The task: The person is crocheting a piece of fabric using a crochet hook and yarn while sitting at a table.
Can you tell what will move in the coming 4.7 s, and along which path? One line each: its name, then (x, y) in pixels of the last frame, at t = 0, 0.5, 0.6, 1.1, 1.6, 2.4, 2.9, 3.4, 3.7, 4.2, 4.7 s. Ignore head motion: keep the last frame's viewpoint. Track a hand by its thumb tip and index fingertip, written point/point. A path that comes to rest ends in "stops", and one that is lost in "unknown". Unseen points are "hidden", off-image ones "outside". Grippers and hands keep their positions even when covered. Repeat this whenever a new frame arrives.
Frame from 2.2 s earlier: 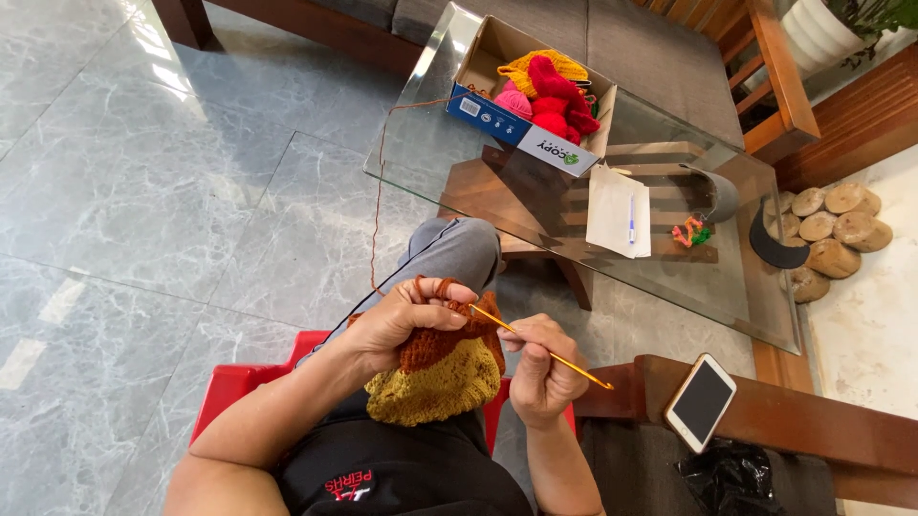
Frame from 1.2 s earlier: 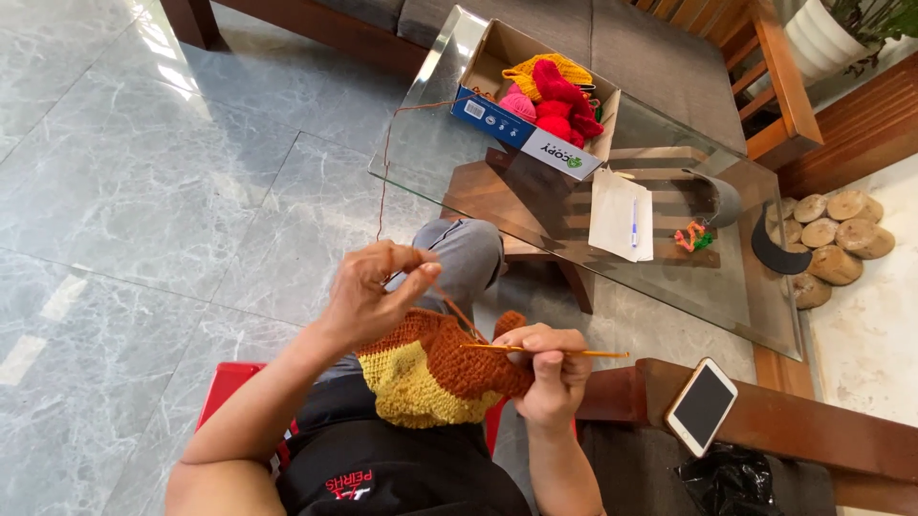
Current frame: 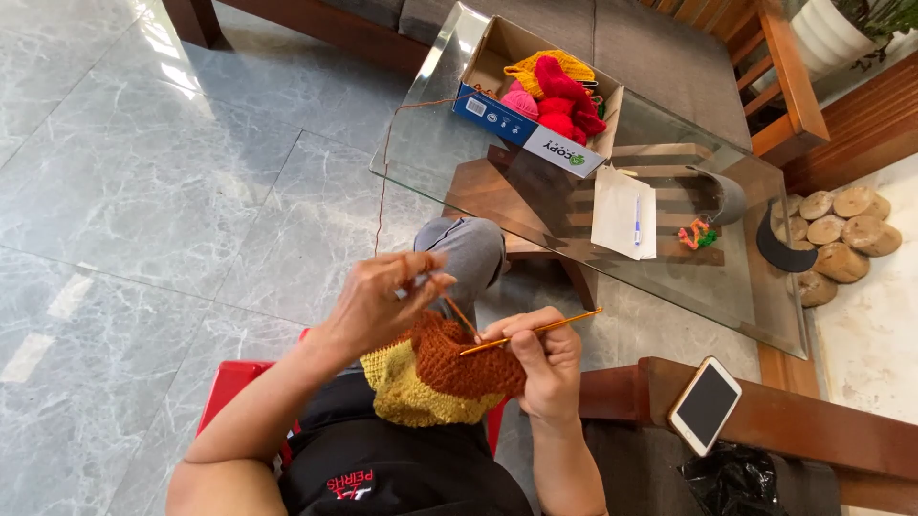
gold crochet hook: (531, 333) (536, 322) (546, 321) (499, 359) (502, 334) (551, 314) (547, 317) (545, 326) (501, 384) (533, 364) (543, 340)
rust-colored yarn strand: (379, 232) (383, 247) (380, 247) (371, 245) (356, 247) (389, 246) (384, 243) stops
left hand: (452, 289)/(433, 265) (463, 353)/(480, 261) (471, 338)/(477, 260) (474, 320)/(466, 257) (468, 335)/(486, 268) (470, 334)/(491, 296) (462, 345)/(479, 299) (461, 332)/(474, 304) (458, 311)/(465, 286) (463, 324)/(466, 287) (473, 331)/(480, 283)
right hand: (519, 332)/(507, 332) (533, 317)/(521, 321) (544, 316)/(532, 320) (483, 342)/(488, 334) (495, 336)/(501, 328) (551, 313)/(539, 313) (552, 312)/(538, 316) (533, 324)/(525, 326) (485, 352)/(487, 347) (517, 351)/(516, 345) (537, 340)/(535, 333)

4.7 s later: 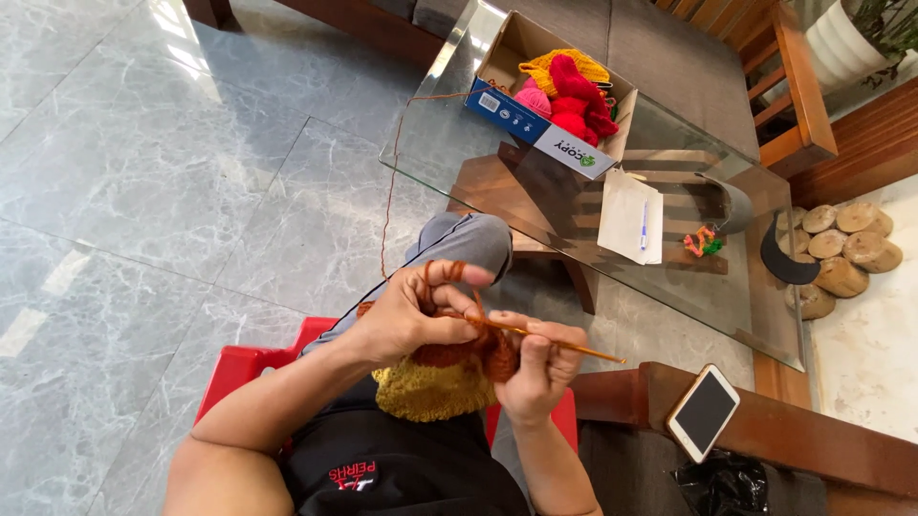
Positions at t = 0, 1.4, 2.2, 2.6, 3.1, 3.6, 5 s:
gold crochet hook: (545, 340) (545, 341) (491, 341) (500, 343) (532, 375) (527, 378) (540, 375)
left hand: (475, 328)/(484, 280) (474, 326)/(482, 259) (482, 343)/(475, 256) (477, 338)/(478, 251) (453, 328)/(481, 272) (456, 322)/(474, 268) (461, 311)/(456, 233)
right hand: (539, 339)/(537, 333) (548, 346)/(540, 337) (481, 343)/(481, 335) (491, 348)/(489, 337) (532, 381)/(530, 366) (523, 376)/(519, 367) (537, 381)/(542, 369)

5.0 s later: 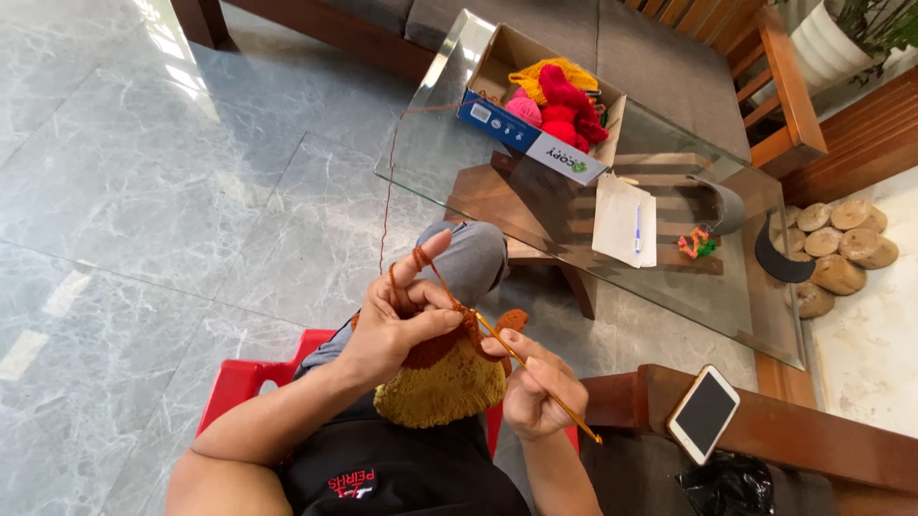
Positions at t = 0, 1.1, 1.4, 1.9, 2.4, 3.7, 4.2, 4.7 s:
gold crochet hook: (535, 376) (538, 321) (542, 323) (492, 322) (528, 318) (535, 364) (500, 350) (510, 364)
left hand: (456, 315)/(449, 239) (450, 274)/(451, 256) (435, 283)/(458, 311) (472, 343)/(460, 242) (462, 333)/(475, 267) (454, 320)/(453, 299) (476, 340)/(448, 239) (460, 336)/(446, 228)
right hand: (532, 382)/(536, 369) (556, 322)/(540, 321) (558, 325)/(544, 322) (484, 325)/(488, 327) (547, 316)/(537, 316) (535, 366)/(536, 364) (494, 352)/(499, 350) (508, 365)/(514, 363)

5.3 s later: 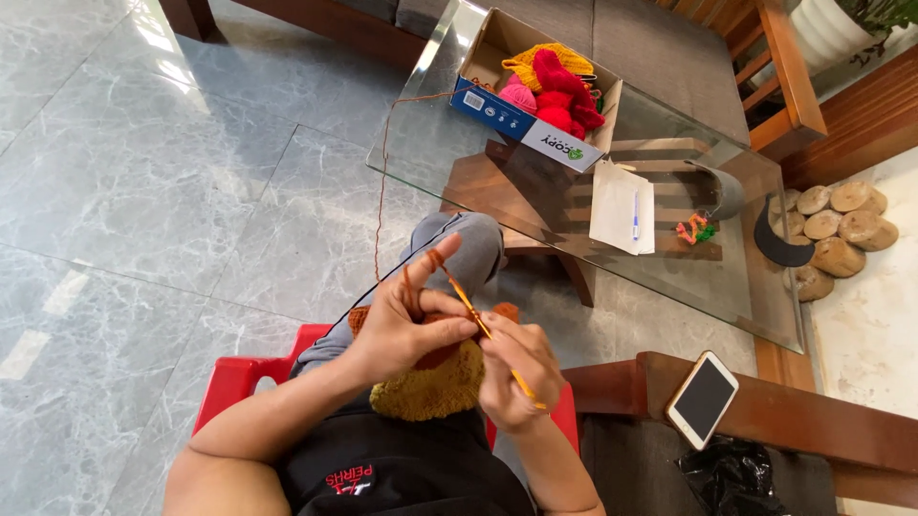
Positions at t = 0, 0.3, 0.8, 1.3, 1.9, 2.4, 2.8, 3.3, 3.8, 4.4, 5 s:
gold crochet hook: (495, 344) (487, 337) (537, 367) (538, 329) (504, 329) (524, 319) (538, 321) (506, 322) (537, 318) (488, 341) (534, 327)
rust-colored yarn strand: (377, 241) (378, 240) (378, 235) (377, 238) (380, 241) (383, 206) (378, 239) stops
left hand: (472, 328)/(457, 241) (461, 330)/(465, 249) (443, 320)/(461, 282) (462, 327)/(472, 261) (467, 340)/(473, 267) (442, 279)/(434, 278) (462, 357)/(463, 232) (464, 326)/(464, 244) (456, 322)/(466, 257) (456, 317)/(460, 257) (466, 317)/(468, 275)
right hand: (493, 342)/(491, 342) (491, 344)/(490, 344) (538, 369)/(542, 360) (550, 334)/(550, 329) (509, 329)/(509, 329) (541, 313)/(537, 316) (546, 316)/(546, 324) (511, 324)/(509, 330) (553, 318)/(541, 318) (483, 344)/(479, 348) (536, 323)/(537, 322)

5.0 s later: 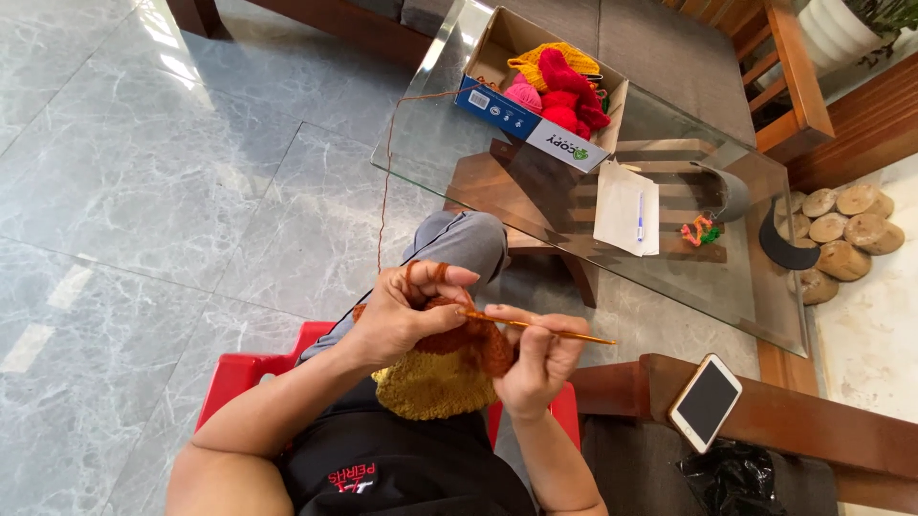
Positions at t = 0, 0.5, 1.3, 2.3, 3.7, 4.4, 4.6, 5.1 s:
gold crochet hook: (539, 328) (529, 327) (485, 329) (530, 324) (497, 346) (530, 339) (501, 333) (541, 320)
rust-colored yarn strand: (380, 236) (387, 213) (388, 242) stops
left hand: (471, 318)/(473, 275) (441, 296)/(432, 292) (477, 333)/(445, 239) (473, 339)/(482, 286) (465, 349)/(445, 226) (466, 336)/(461, 238) (475, 338)/(454, 236) (460, 327)/(471, 250)
right hand: (541, 324)/(543, 323) (541, 322)/(534, 324) (481, 347)/(489, 345) (541, 325)/(532, 320) (492, 352)/(490, 351) (538, 344)/(535, 338) (495, 336)/(499, 337) (545, 321)/(545, 318)

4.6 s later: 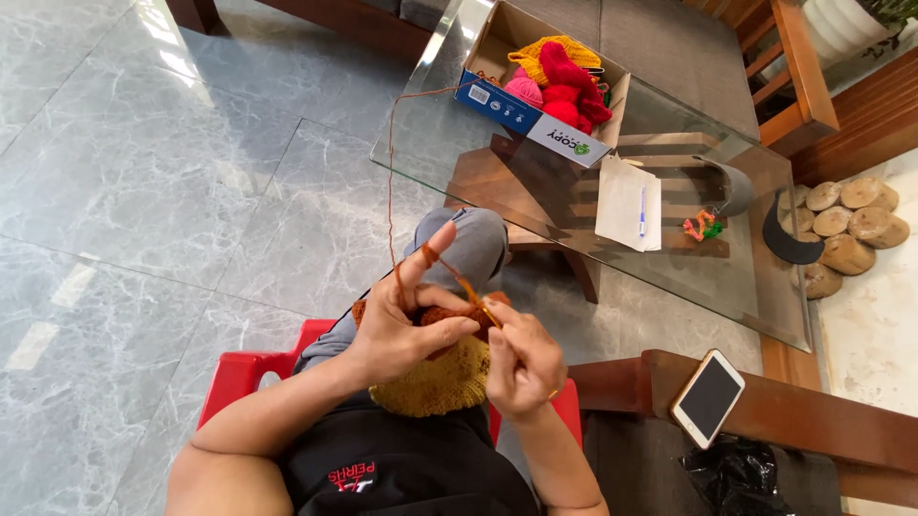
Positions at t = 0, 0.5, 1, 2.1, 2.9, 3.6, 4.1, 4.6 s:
gold crochet hook: (502, 328) (542, 315) (538, 340) (512, 321) (530, 326) (543, 349) (521, 324) (531, 328)
left hand: (476, 333)/(454, 231) (461, 323)/(471, 245) (458, 310)/(461, 245) (472, 333)/(482, 284) (472, 358)/(458, 225) (461, 329)/(468, 243) (480, 344)/(477, 255) (429, 288)/(418, 308)
right hand: (496, 331)/(500, 333) (547, 315)/(547, 312) (529, 333)/(531, 334) (512, 323)/(512, 324) (542, 328)/(542, 326) (533, 353)/(532, 346) (522, 328)/(524, 325) (542, 323)/(536, 325)

